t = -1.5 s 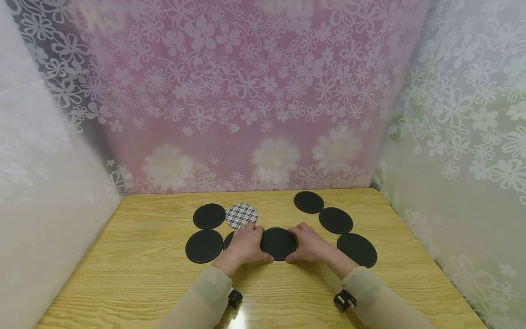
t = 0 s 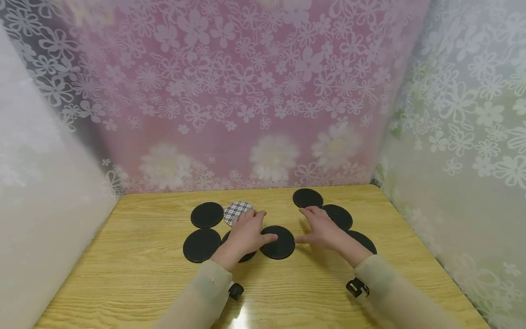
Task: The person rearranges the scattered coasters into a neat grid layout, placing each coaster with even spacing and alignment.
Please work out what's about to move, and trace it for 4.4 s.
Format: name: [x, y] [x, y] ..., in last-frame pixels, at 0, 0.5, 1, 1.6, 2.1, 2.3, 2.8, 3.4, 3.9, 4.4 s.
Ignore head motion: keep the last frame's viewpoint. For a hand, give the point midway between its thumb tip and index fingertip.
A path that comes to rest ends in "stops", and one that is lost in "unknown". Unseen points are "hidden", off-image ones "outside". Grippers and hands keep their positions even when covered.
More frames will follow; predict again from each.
round black coaster: [307, 198] [307, 198] [307, 198] [307, 198] [305, 199] [302, 201] [297, 205] [296, 203] [285, 200] [275, 207]
left hand: [277, 224] [286, 207] [293, 199] [290, 200] [290, 203] [291, 204] [293, 209] [291, 207] [281, 204] [271, 210]
right hand: [302, 223] [314, 208] [319, 202] [320, 200] [316, 199] [313, 201] [312, 209] [309, 206] [299, 203] [289, 210]

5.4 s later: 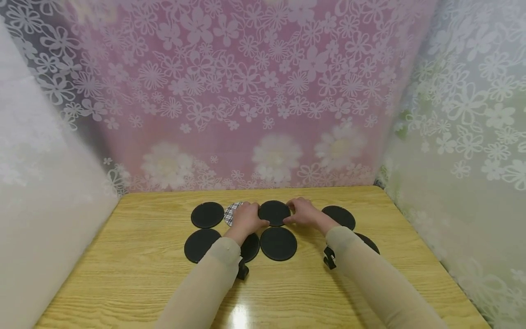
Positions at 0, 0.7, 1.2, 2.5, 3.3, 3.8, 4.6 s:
round black coaster: [368, 244] [368, 244] [368, 244] [368, 244] [368, 244] [368, 244] [367, 269]
left hand: [271, 216] [270, 215] [271, 214] [321, 234] [353, 256] [353, 260] [353, 261]
right hand: [290, 213] [289, 214] [291, 212] [362, 242] [377, 253] stops

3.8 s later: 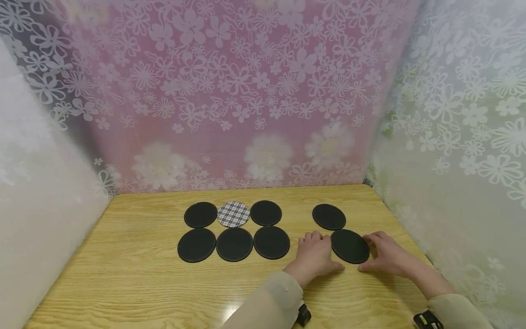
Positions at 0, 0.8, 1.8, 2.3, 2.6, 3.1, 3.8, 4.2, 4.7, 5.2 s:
round black coaster: [350, 247] [350, 246] [352, 247] [346, 246] [332, 241] [314, 238] [311, 238] stops
left hand: [343, 255] [343, 256] [343, 250] [337, 248] [323, 245] [307, 242] [304, 243] stops
right hand: [365, 251] [365, 249] [365, 251] [359, 248] [345, 245] [328, 241] [325, 241] stops

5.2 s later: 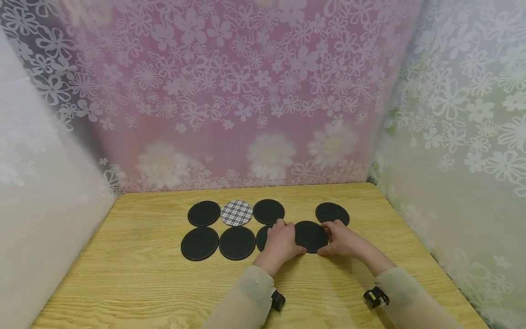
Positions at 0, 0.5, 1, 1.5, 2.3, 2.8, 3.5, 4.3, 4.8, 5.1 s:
round black coaster: [332, 214] [332, 214] [332, 214] [332, 214] [332, 214] [334, 214] [334, 215] [333, 208] [317, 204] [307, 204]
left hand: [305, 240] [304, 238] [309, 226] [315, 212] [325, 211] [328, 219] [329, 222] [327, 213] [312, 208] [303, 207]
right hand: [324, 239] [327, 237] [337, 224] [343, 219] [348, 219] [350, 221] [349, 220] [348, 214] [331, 210] [322, 209]

